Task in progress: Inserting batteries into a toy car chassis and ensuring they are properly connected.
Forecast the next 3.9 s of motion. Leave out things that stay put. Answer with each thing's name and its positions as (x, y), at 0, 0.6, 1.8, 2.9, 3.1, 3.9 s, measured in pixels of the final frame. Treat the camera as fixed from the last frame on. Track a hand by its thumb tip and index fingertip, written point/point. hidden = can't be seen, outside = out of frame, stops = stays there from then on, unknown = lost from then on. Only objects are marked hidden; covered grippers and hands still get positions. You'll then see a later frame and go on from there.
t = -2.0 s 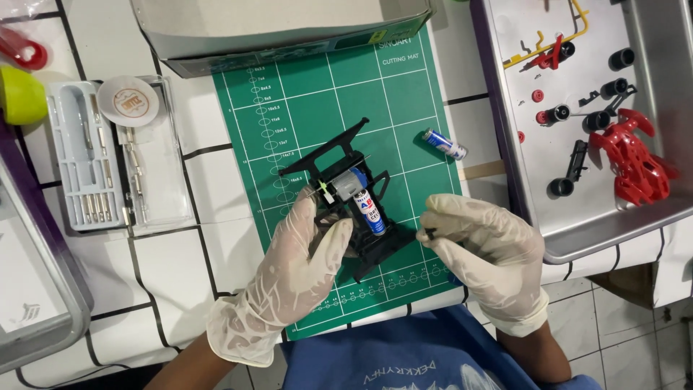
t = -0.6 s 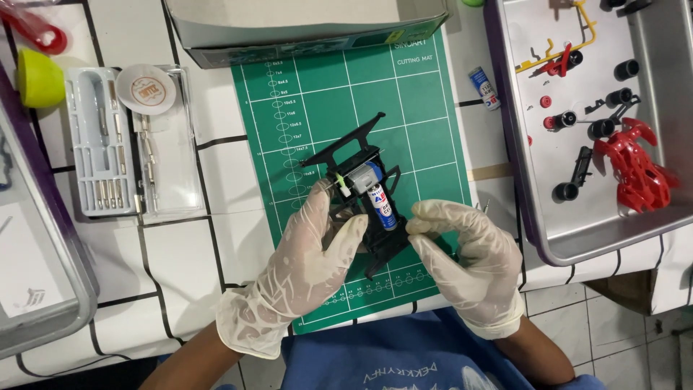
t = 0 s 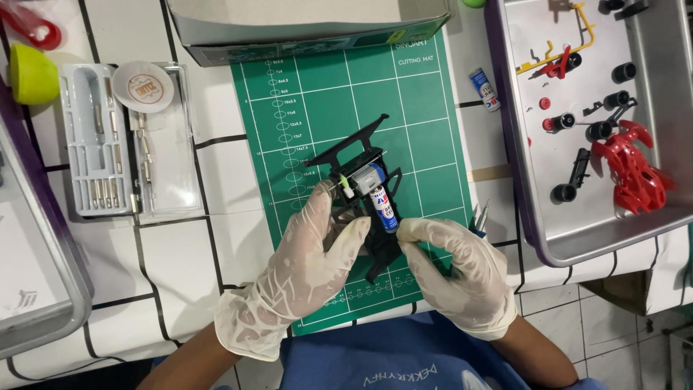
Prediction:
black toy car chassis with battery: (368, 198) (368, 202) (362, 204) (348, 198) (351, 196) (350, 191)
left hand: (366, 225)/(360, 189) (366, 229)/(358, 197) (365, 227)/(361, 185) (351, 217)/(355, 180) (352, 218)/(346, 206) (352, 216)/(352, 179)
right hand: (408, 240)/(424, 223) (399, 242)/(402, 247) (408, 239)/(407, 259) (442, 246)/(437, 255) (444, 220)/(451, 227) (449, 207)/(468, 177)

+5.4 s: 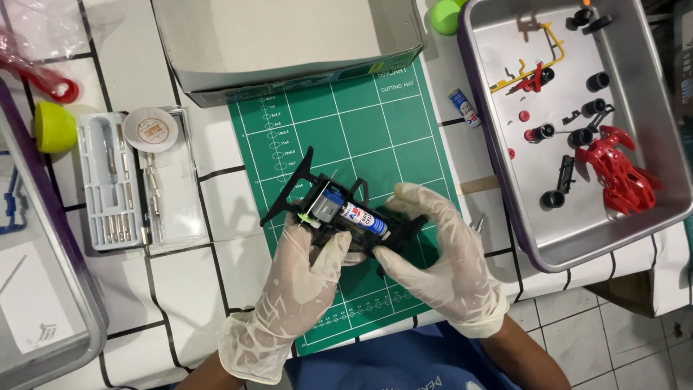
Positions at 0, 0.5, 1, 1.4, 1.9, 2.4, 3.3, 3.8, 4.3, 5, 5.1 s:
left hand: (345, 237)/(342, 218) (345, 238)/(347, 228) (345, 235)/(341, 212) (344, 240)/(339, 220) (350, 236)/(347, 213) (356, 235)/(360, 226) (351, 234)/(363, 231) (352, 237)/(354, 221) stops
right hand: (380, 247)/(404, 192) (381, 237)/(391, 229) (379, 245)/(385, 242) (406, 241)/(426, 205) (400, 245)/(411, 220) (389, 248)/(400, 219) (389, 244)/(413, 220) (380, 248)/(416, 183) (380, 248)/(406, 193) (379, 241)/(402, 209) (378, 239)/(403, 212)

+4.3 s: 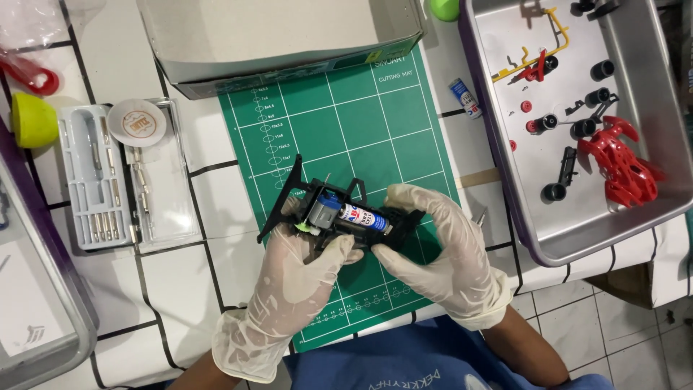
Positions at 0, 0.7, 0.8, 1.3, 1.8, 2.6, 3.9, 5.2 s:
black toy car chassis with battery: (343, 220) (347, 222) (347, 223) (341, 219) (342, 217) (390, 258) (378, 239) (385, 247)
left hand: (352, 237)/(354, 222) (353, 237)/(357, 226) (352, 237)/(354, 222) (350, 234)/(351, 211) (349, 236)/(349, 216) (391, 263)/(393, 235) (381, 235)/(346, 195) (380, 249)/(351, 203)
right hand: (379, 246)/(406, 190) (378, 239)/(402, 206) (378, 236)/(404, 209) (382, 247)/(411, 198) (404, 233)/(414, 176) (391, 211)/(368, 180) (392, 207)/(379, 193) (424, 228)/(413, 215)

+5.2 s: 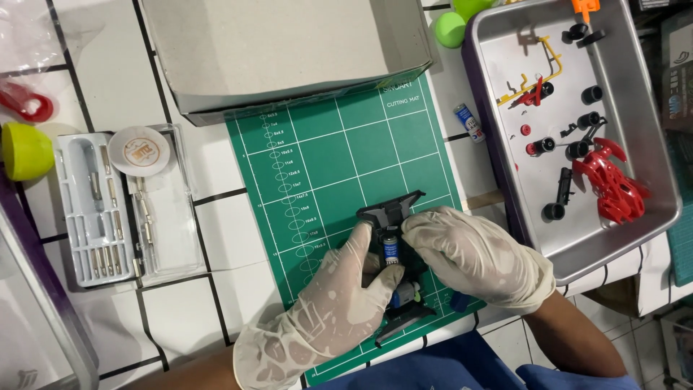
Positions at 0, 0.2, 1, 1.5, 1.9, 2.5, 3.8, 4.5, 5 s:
black toy car chassis with battery: (396, 268) (397, 267) (399, 264) (399, 266) (399, 266) (404, 268) (409, 275) (401, 274) (408, 280)
left hand: (397, 274)/(363, 225) (397, 275)/(362, 225) (395, 282)/(364, 234) (395, 284)/(369, 240) (397, 282)/(369, 237) (406, 275)/(385, 249) (407, 277)/(388, 263) (407, 277)/(386, 265) (408, 275)/(379, 276)
right hand: (432, 246)/(420, 232) (439, 245)/(425, 223) (412, 244)/(424, 250) (422, 259)/(421, 259) (410, 262)/(428, 257) (442, 243)/(444, 245) (439, 251)/(441, 254) (441, 267)/(427, 234) (421, 246)/(437, 265)

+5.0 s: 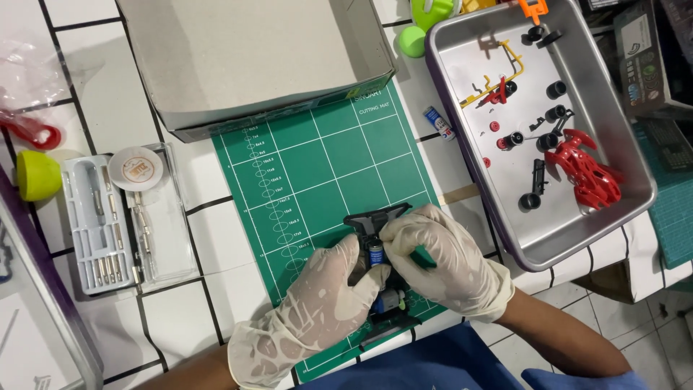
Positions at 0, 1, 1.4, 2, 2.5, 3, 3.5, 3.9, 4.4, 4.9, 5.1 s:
left hand: (386, 269)/(360, 272) (388, 272)/(358, 278) (387, 270)/(362, 272) (369, 266)/(363, 256) (364, 258)/(354, 280) (364, 260)/(359, 262) (365, 261)/(357, 264) (362, 261)/(342, 282) (363, 268)/(351, 285) (366, 263)/(358, 279) (366, 261)/(363, 269)
right hand: (391, 238)/(403, 254) (386, 256)/(412, 262) (415, 282)/(393, 250) (435, 279)/(414, 248) (400, 264)/(415, 267) (392, 254)/(413, 267) (398, 256)/(423, 263) (410, 280)/(410, 278) (406, 264)/(409, 266) (415, 273)/(388, 248) (412, 275)/(386, 256)

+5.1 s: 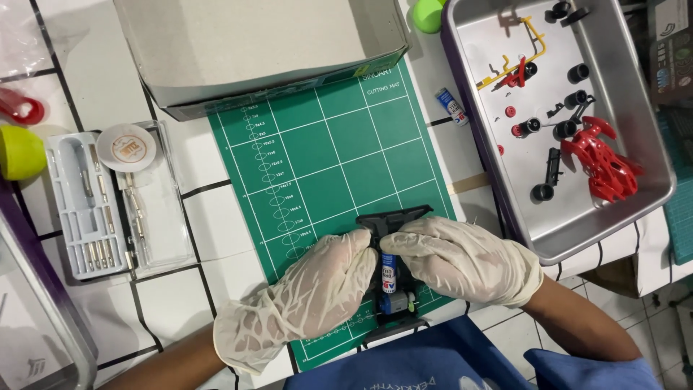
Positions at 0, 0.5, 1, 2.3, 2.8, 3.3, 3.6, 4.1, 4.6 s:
black toy car chassis with battery: (395, 273) (390, 278) (390, 280) (392, 285) (393, 286) (391, 285) (388, 287) (391, 284) (399, 289)
left hand: (373, 251)/(369, 259) (374, 248)/(351, 271) (375, 251)/(350, 272) (370, 267)/(346, 277) (375, 263)/(344, 282) (377, 260)/(341, 278) (378, 267)/(351, 286) (381, 261)/(358, 286) (390, 272)/(367, 289)
right hand: (422, 268)/(395, 247) (412, 278)/(395, 245) (420, 275)/(411, 262) (405, 263)/(406, 272) (430, 249)/(479, 246) (406, 256)/(410, 258) (405, 262)/(405, 261) (399, 265)/(409, 267) (399, 264)/(457, 259)

